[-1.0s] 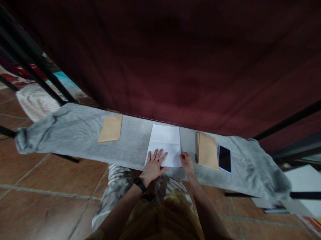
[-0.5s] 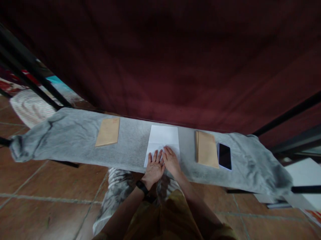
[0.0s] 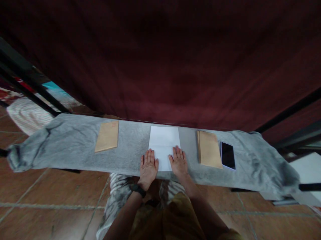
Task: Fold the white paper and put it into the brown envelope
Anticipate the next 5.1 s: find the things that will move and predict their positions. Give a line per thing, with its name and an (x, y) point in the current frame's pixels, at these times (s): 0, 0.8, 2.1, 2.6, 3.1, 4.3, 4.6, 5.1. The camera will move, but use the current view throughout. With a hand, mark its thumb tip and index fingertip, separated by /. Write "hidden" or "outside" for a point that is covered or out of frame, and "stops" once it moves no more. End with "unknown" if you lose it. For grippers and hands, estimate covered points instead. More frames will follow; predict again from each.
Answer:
left hand: (156, 161)/(153, 151) (165, 157)/(166, 148) (170, 140)/(169, 133) (167, 136)/(167, 130) (165, 155)/(166, 145) (164, 155)/(165, 146) (161, 157)/(164, 148) (156, 159)/(153, 149)
right hand: (171, 156)/(174, 148) (166, 152)/(168, 147) (172, 152)/(175, 144) (172, 152)/(175, 144) (172, 152)/(175, 144) (178, 148)/(180, 141) (164, 157)/(165, 149) (173, 158)/(176, 149)

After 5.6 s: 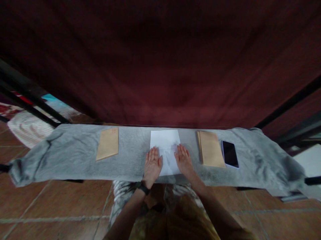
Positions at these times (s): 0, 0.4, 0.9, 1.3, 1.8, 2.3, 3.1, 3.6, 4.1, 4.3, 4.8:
white sheet of paper: (166, 151) (166, 151) (166, 151) (166, 151) (166, 151) (166, 151) (166, 153) (169, 154) (171, 155) stops
left hand: (160, 159)/(157, 148) (165, 149)/(167, 141) (158, 142)/(157, 135) (156, 140)/(153, 134) (163, 139)/(163, 133) (155, 141)/(153, 135) (146, 165)/(153, 157) (150, 163)/(151, 162) (155, 163)/(155, 155) (155, 166)/(154, 158) (170, 160)/(170, 151)
right hand: (176, 155)/(178, 147) (165, 143)/(164, 139) (171, 140)/(172, 134) (174, 137)/(177, 132) (166, 138)/(166, 133) (175, 139)/(176, 133) (184, 155)/(177, 149) (186, 156)/(183, 157) (188, 160)/(189, 155) (188, 161)/(188, 155) (170, 156)/(169, 150)

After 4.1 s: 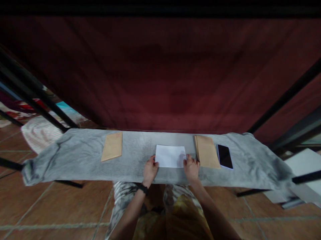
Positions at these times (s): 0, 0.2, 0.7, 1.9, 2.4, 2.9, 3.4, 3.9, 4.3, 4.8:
left hand: (156, 163)/(156, 157) (156, 167)/(155, 159) (169, 161)/(170, 153) (168, 156)/(166, 149) (160, 158)/(157, 150) (157, 161)/(155, 156) (157, 158)/(157, 160) (159, 168)/(163, 167) (157, 168)/(157, 163) (157, 161)/(155, 154)
right hand: (186, 161)/(187, 157) (186, 162)/(186, 157) (170, 158)/(169, 152) (176, 160)/(176, 152) (168, 162)/(169, 155) (171, 166)/(172, 157) (172, 165)/(172, 157) (182, 163)/(183, 152) (179, 168)/(171, 163) (179, 160)/(177, 157)

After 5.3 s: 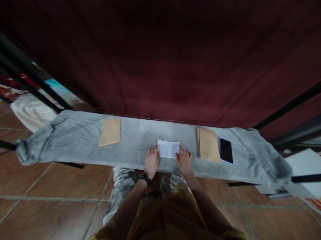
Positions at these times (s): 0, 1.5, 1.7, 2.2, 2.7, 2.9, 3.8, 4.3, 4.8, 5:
white sheet of paper: (169, 149) (173, 148) (175, 149) (169, 144) (167, 141) (169, 143) (163, 150) stops
left hand: (157, 152)/(157, 147) (165, 158)/(171, 148) (168, 158)/(176, 150) (158, 149)/(158, 142) (154, 146)/(150, 140) (160, 147)/(156, 142) (164, 162)/(164, 165) (166, 156)/(162, 148) (162, 154)/(158, 145) (171, 151)/(168, 143)
right hand: (178, 154)/(179, 147) (181, 154)/(186, 144) (185, 152)/(188, 144) (182, 151)/(181, 149) (179, 149)/(178, 148) (183, 138)/(181, 137) (162, 156)/(161, 150) (166, 158)/(164, 149) (174, 158)/(176, 149) (174, 157)/(175, 149)

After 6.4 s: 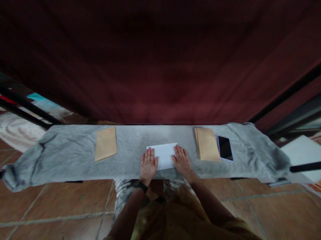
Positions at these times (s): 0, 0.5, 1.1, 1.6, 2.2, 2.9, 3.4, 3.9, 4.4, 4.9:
left hand: (156, 158)/(153, 150) (155, 159)/(152, 150) (165, 152)/(164, 144) (164, 164)/(167, 156) (153, 164)/(150, 157) (155, 154)/(155, 148) unknown
right hand: (174, 157)/(175, 148) (163, 171)/(162, 161) (168, 178)/(164, 169) (169, 178)/(164, 169) (169, 179)/(163, 170) (171, 157)/(167, 152) (171, 166)/(166, 170) (166, 163)/(165, 154) (170, 164)/(171, 154) (162, 160)/(161, 152)

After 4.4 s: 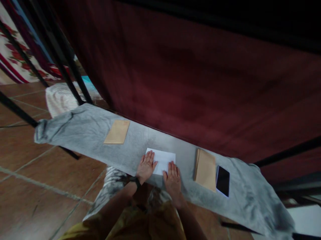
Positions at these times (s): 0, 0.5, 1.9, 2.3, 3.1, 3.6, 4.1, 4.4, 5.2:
left hand: (156, 163)/(155, 154) (153, 163)/(151, 153) (149, 159)/(149, 155) (148, 161)/(146, 161) (156, 162)/(158, 164) (157, 165)/(157, 160) (150, 162)/(148, 153) (155, 168)/(160, 159) (159, 176)/(161, 164)
right hand: (165, 173)/(169, 164) (159, 166)/(161, 158) (164, 170)/(169, 162) (165, 170)/(168, 162) (167, 168)/(164, 167) (167, 171)/(165, 168) (170, 162)/(171, 156) (167, 165)/(168, 158) (162, 177)/(166, 166)

